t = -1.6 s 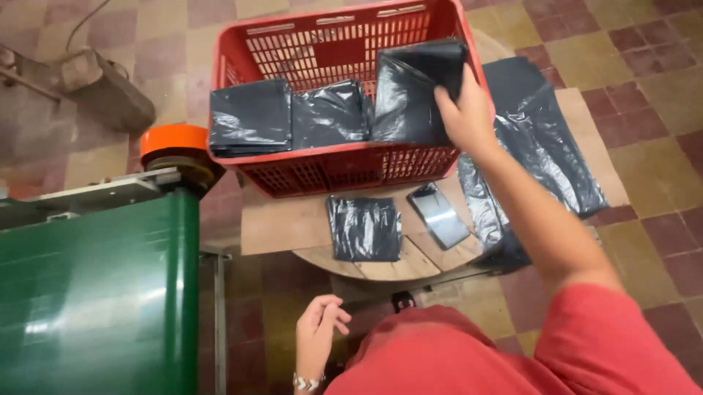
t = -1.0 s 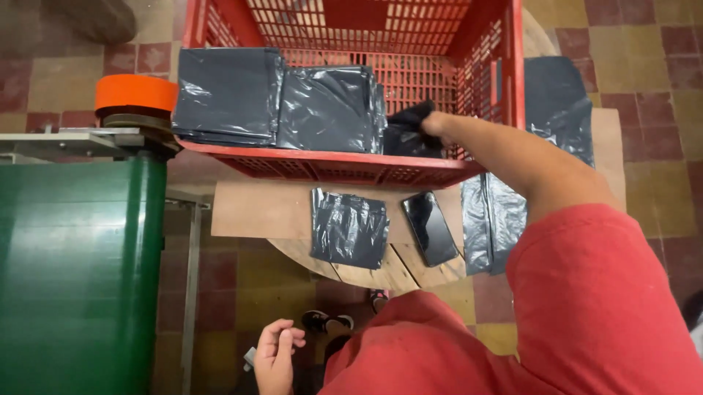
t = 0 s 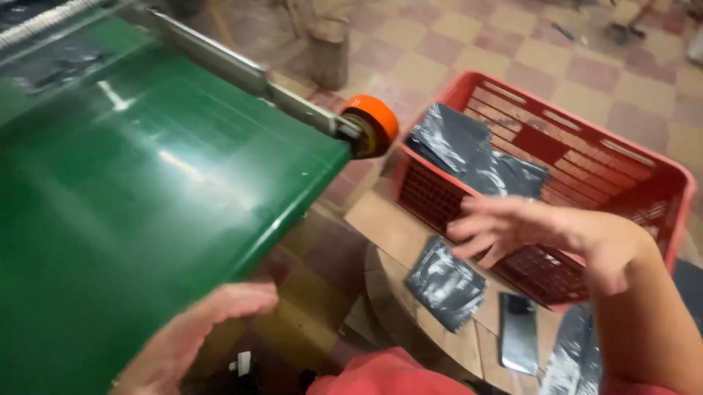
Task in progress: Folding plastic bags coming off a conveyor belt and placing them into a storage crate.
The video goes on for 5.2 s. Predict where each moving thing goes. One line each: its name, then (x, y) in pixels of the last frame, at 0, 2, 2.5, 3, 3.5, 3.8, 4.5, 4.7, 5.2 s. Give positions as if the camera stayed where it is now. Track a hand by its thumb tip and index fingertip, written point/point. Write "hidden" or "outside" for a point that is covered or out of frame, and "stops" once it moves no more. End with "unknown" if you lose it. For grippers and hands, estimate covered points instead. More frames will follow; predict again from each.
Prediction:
black plastic bag: hidden outside outside (122, 138) (153, 166) (152, 163) (157, 163) (170, 172) (159, 164)
left hand: outside/(268, 307) (197, 285)/(193, 269) (167, 265)/(165, 252) (183, 181)/(171, 170) (258, 248)/(244, 215) (248, 258)/(237, 239) (112, 175)/(113, 180) (125, 174)/(118, 175) (183, 178)/(169, 165)
right hand: (619, 287)/(471, 205) (206, 226)/(197, 214) (232, 208)/(230, 195) (257, 183)/(272, 171) (283, 190)/(303, 182) (272, 177)/(287, 165) (210, 113)/(211, 133) (194, 118)/(204, 135) (195, 141)/(204, 131)

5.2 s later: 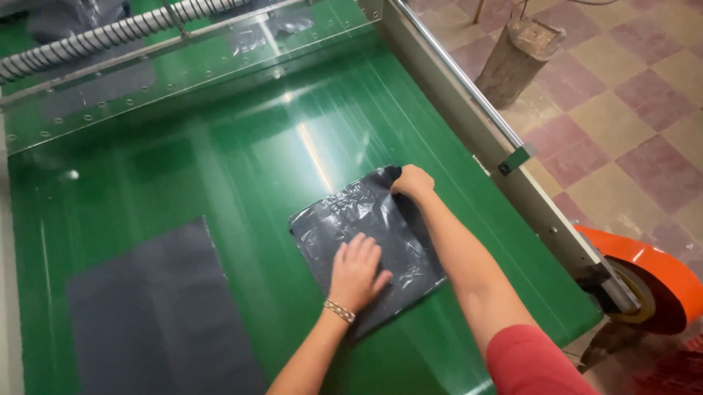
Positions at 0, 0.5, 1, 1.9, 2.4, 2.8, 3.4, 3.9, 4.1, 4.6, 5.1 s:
black plastic bag: (368, 247) (390, 276) (391, 274) (399, 279) (414, 281) stops
black plastic bag: (163, 324) (163, 324) (163, 324) (163, 324) (163, 324) (163, 324) (200, 346) (214, 353) (237, 361) (244, 317) (251, 319)
left hand: (385, 270)/(375, 247) (375, 291)/(365, 261) (326, 312)/(322, 294) (386, 329)/(382, 330) (389, 282)/(375, 286) outside outside outside outside (106, 352)/(104, 344) (111, 335)/(95, 330)
right hand: (391, 193)/(403, 180) (434, 234)/(436, 229) (462, 250)/(451, 252) (398, 336)/(379, 309) (434, 290)/(430, 289) outside/(355, 385) outside outside outside (228, 296)/(234, 286) (227, 267)/(229, 249)

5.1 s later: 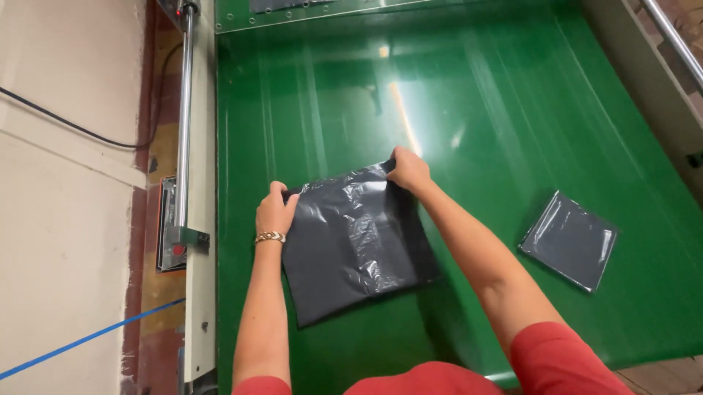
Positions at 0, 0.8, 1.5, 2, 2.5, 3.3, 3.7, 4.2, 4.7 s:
black plastic bag: (357, 241) (348, 256) (354, 265) (378, 286) (386, 274) (550, 286) (659, 317) (551, 243) (551, 246)
left hand: (296, 197)/(284, 190) (287, 258)/(315, 244) (345, 295)/(319, 261) (366, 342)/(360, 338) (373, 274)/(358, 278) (543, 254)/(533, 254) (561, 222)/(553, 223) (559, 204)/(540, 215) (588, 214)/(547, 212)
right hand: (390, 174)/(394, 159) (417, 250)/(414, 249) (375, 266)/(378, 233) (365, 353)/(357, 341) (408, 293)/(403, 288) (605, 315)/(608, 298) (702, 332)/(697, 313) (607, 245)/(604, 232) (596, 252)/(591, 239)

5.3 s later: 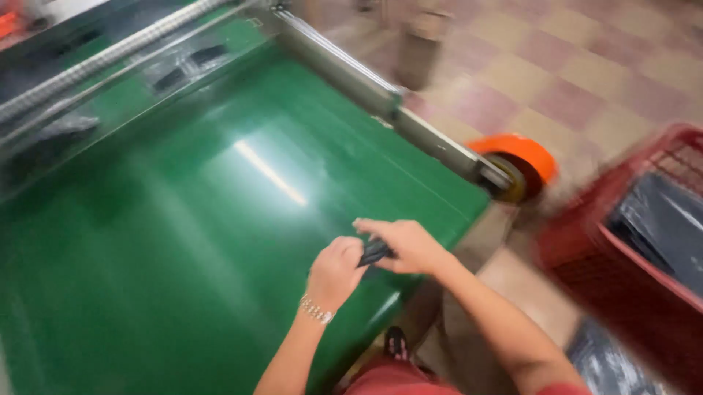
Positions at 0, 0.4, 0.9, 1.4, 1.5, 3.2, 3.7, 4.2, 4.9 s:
black plastic bag: (373, 252) (399, 334) outside outside outside hidden hidden hidden hidden
black plastic bag: (373, 255) (406, 340) outside outside outside hidden hidden hidden hidden
black plastic bag: hidden hidden hidden hidden hidden outside outside outside (317, 222)
left hand: (368, 260)/(358, 246) (382, 332)/(376, 310) (528, 382)/(533, 380) outside outside/(558, 392) outside unknown
right hand: (372, 263)/(357, 228) (441, 340)/(443, 330) outside outside outside (412, 246)/(367, 150) (445, 176)/(394, 119) (528, 119)/(462, 114) (402, 228)/(424, 207)

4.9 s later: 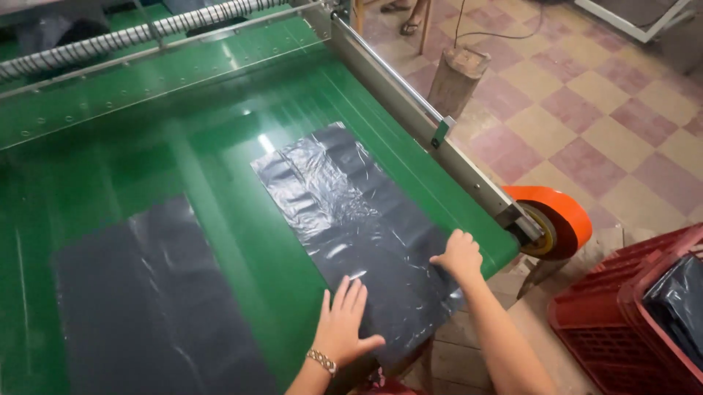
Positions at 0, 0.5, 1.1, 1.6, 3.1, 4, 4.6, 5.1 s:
black plastic bag: (357, 236) (357, 235) (350, 227) (336, 210) (347, 222) (363, 239) (376, 224) (370, 227)
black plastic bag: (154, 313) (154, 313) (154, 313) (154, 313) (154, 313) (154, 313) (154, 313) (155, 359)
left hand: (383, 339)/(362, 286) (381, 369)/(364, 302) (359, 322)/(359, 306) (283, 207)/(277, 213) (312, 275)/(302, 250) (367, 286)/(362, 287) (353, 229)/(337, 224) outside
right hand: (428, 258)/(454, 241) (438, 263)/(458, 256) (444, 223)/(437, 212) (369, 174)/(373, 166) (402, 211)/(388, 198) (362, 285)/(352, 274) (399, 229)/(397, 235) outside

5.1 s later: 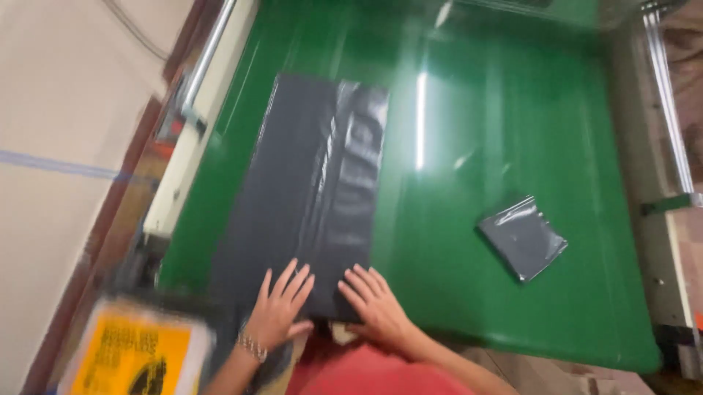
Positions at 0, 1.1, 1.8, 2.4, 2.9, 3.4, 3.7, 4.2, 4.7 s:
black plastic bag: (308, 197) (302, 204) (328, 175) (325, 168) (314, 185) (329, 210) (343, 202) (389, 224) (512, 237)
left hand: (311, 325)/(314, 276) (222, 288)/(235, 277) (290, 115)/(286, 107) (272, 126)/(304, 141) (264, 181)/(248, 158) (305, 238)/(301, 238) (317, 171)/(313, 188) (382, 204)/(373, 197) (516, 214)/(502, 209)
right hand: (349, 327)/(342, 283) (346, 301)/(344, 295) (377, 124)/(387, 112) (363, 133)/(368, 110) (368, 208)/(361, 202) (298, 246)/(294, 231) (355, 224)/(349, 225) (409, 232)/(425, 228) (547, 244)/(578, 243)

